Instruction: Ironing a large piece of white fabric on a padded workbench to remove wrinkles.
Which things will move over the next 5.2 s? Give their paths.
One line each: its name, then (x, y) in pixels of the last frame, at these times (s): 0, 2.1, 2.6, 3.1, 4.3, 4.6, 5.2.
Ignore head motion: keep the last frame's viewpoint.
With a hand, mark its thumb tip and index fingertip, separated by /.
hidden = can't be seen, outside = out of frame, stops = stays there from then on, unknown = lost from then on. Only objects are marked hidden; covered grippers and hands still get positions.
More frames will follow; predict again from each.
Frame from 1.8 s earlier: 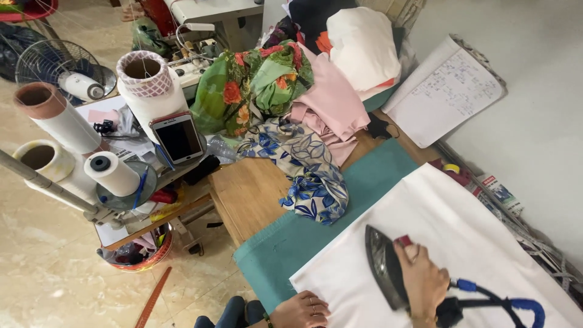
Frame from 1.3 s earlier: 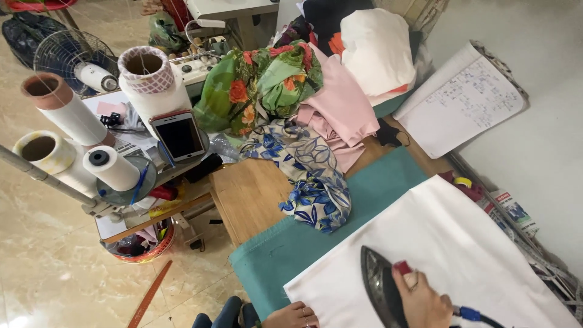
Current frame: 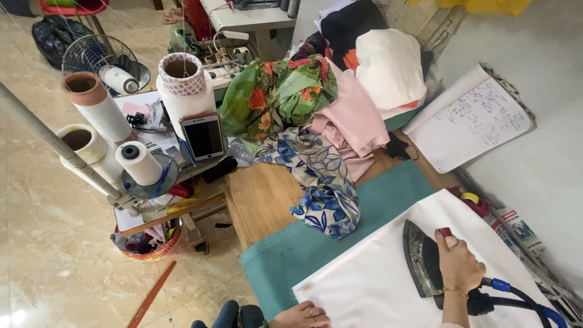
black steam iron with red button and blue hose: (437, 264) (412, 291) (414, 278) (420, 293) outside outside (406, 293)
right hand: (436, 235)/(453, 257) (404, 266)/(411, 259) (413, 260)/(418, 261) (415, 265)/(432, 271) (355, 315)/(381, 314) outside (401, 265)/(421, 283)

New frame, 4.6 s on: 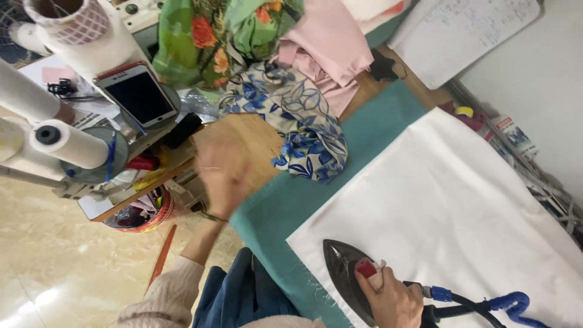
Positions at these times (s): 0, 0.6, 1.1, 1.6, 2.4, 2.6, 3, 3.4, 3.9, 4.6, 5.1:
black steam iron with red button and blue hose: (368, 285) (406, 227) (372, 259) (405, 227) (370, 263) (362, 285) (393, 247) (400, 227) (357, 280) (356, 281) (367, 264)
left hand: (245, 168)/(240, 161) (153, 73)/(98, 70) (150, 72)/(98, 72) (177, 93)/(110, 93) (296, 235)/(293, 217) (297, 231)/(292, 213) (296, 228)/(295, 217) (292, 226)/(294, 216) (287, 226)/(293, 218) (281, 223)/(287, 211) (285, 218)/(291, 208)
right hand: (357, 272)/(381, 281) (399, 201)/(421, 215) (368, 242)/(390, 247) (402, 203)/(422, 214) (360, 245)/(382, 244) (342, 274)/(367, 268) (378, 226)/(405, 226) (387, 204)/(409, 211) (332, 267)/(361, 261) (332, 270)/(361, 260) (348, 252)/(370, 245)

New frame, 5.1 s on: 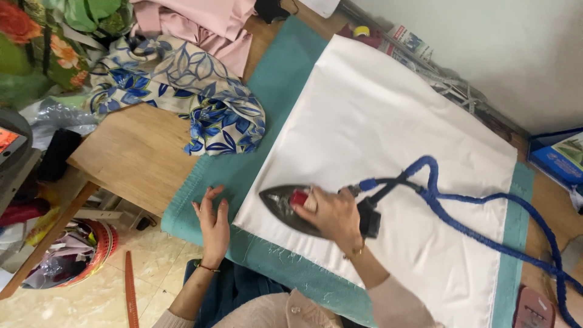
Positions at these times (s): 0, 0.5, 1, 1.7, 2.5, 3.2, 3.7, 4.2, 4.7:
black steam iron with red button and blue hose: (315, 210) (311, 217) (308, 232) (332, 170) (352, 263) (395, 166) (395, 138) (388, 157) (371, 237)
left hand: (222, 201)/(224, 188) (216, 201)/(219, 188) (218, 197)/(220, 188) (221, 198)/(218, 191) (287, 231)/(282, 202) (299, 231)/(299, 218) unknown
right hand: (295, 207)/(313, 192) (290, 217)/(309, 205) (282, 235)/(308, 216) (312, 153)/(335, 146) (332, 254)/(354, 236) (392, 148)/(409, 147) (388, 120)/(405, 125) (380, 137)/(394, 141) (355, 223)/(374, 212)

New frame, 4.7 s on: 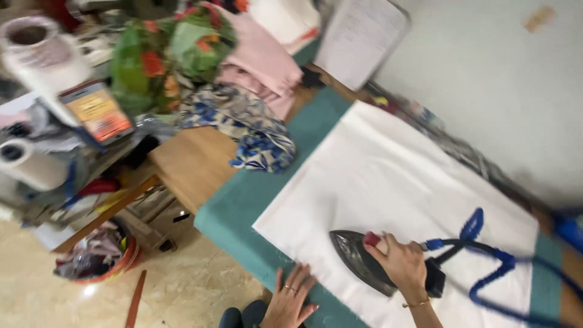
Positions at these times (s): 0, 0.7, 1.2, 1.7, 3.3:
black steam iron with red button and blue hose: (381, 262) (384, 264) (402, 234) (420, 304) outside
left hand: (319, 304)/(315, 275) (311, 307)/(307, 270) (307, 306)/(303, 269) (345, 296)/(340, 264) (333, 277)/(330, 267)
right hand: (367, 246)/(385, 239) (370, 248)/(391, 246) (385, 222)/(406, 211) (401, 291)/(422, 280) outside

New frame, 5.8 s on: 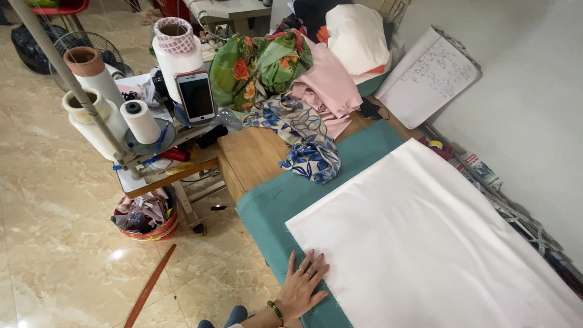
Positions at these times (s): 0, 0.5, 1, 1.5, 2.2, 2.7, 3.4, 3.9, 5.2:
left hand: (330, 291)/(330, 266) (323, 287)/(327, 275) (320, 286)/(325, 276) (314, 287)/(323, 274) outside/(380, 321) outside/(378, 322) outside outside outside

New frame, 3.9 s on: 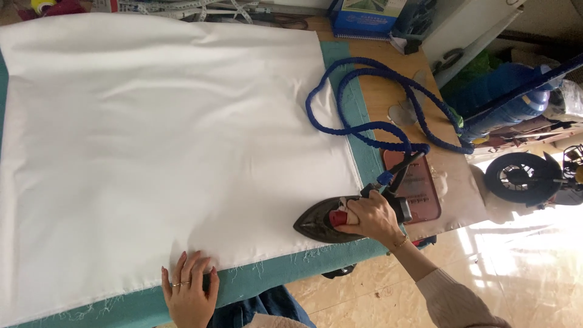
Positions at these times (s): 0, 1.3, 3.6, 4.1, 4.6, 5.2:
black steam iron with red button and blue hose: (346, 220) (332, 204) hidden (245, 159) (236, 181) (222, 217)
left hand: (212, 268)/(208, 261) (212, 269)/(208, 261) (149, 303)/(124, 277) (143, 297)/(132, 277) (130, 309)/(123, 285) (100, 309)/(85, 289)
right hand: (336, 226)/(352, 209) (318, 200)/(328, 183) unknown

